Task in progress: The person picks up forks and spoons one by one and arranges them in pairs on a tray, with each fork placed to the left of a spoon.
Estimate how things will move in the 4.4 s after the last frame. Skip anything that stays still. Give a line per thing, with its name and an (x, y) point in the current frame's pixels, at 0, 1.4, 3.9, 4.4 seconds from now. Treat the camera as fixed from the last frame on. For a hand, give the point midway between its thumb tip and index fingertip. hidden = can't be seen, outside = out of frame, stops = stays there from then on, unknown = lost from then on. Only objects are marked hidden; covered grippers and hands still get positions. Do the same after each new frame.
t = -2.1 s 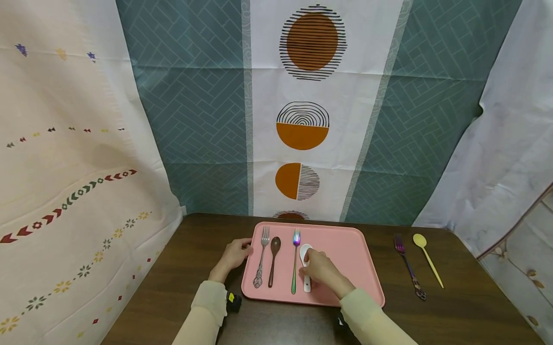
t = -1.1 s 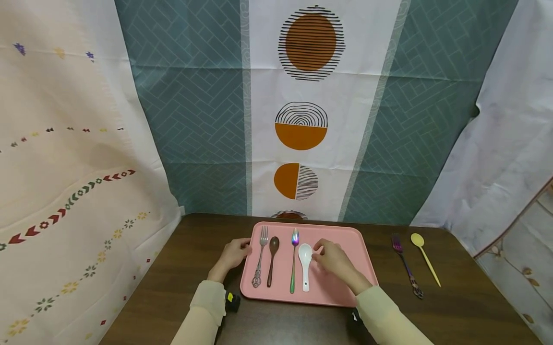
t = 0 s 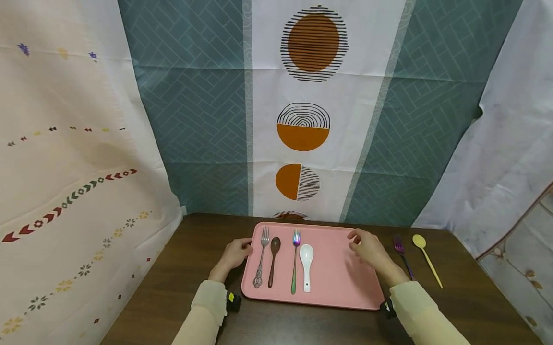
right hand: (346, 243) (378, 242) (403, 257) (403, 260)

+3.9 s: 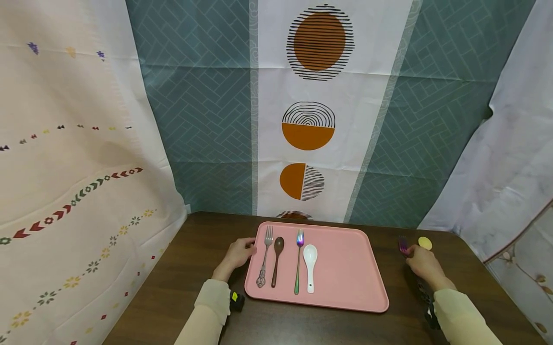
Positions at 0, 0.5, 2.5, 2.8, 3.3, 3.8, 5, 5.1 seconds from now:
purple ornate fork: (410, 266) (411, 267) (411, 267) (409, 267) (403, 265) (394, 262) (375, 261) (373, 260)
right hand: (408, 258) (408, 262) (406, 254) (404, 253) (398, 252) (387, 251) (366, 251) (365, 251)

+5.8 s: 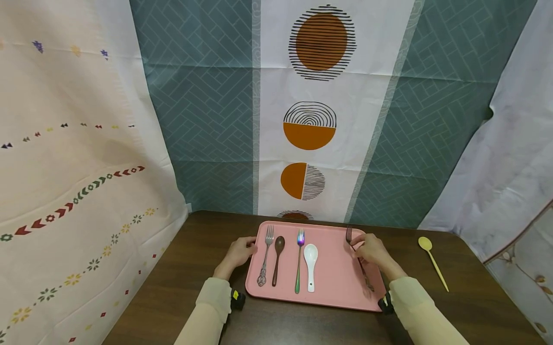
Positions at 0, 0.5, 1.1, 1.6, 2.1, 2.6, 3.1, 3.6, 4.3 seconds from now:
purple ornate fork: (359, 260) (353, 260) (348, 260) (344, 261) (340, 261) (337, 262) stops
right hand: (352, 251) (346, 251) (340, 252) (337, 252) (333, 253) (331, 254) stops

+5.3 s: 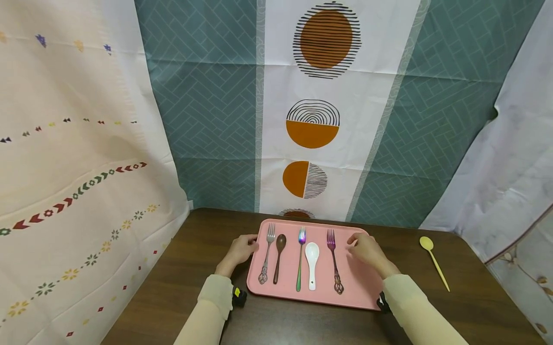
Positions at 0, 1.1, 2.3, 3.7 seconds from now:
right hand: (348, 247) (382, 251) (414, 253) (433, 255)

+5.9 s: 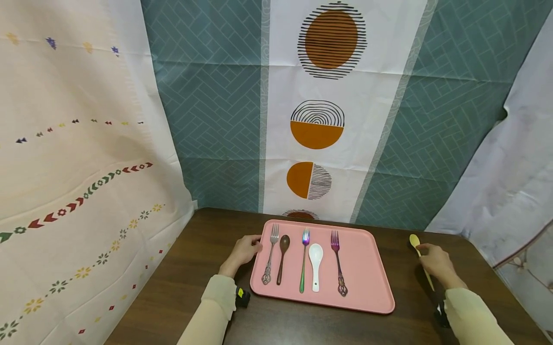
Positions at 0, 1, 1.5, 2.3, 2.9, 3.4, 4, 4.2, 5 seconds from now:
yellow long-handled spoon: hidden (398, 256) (391, 255) (377, 259) (360, 264) (355, 266) stops

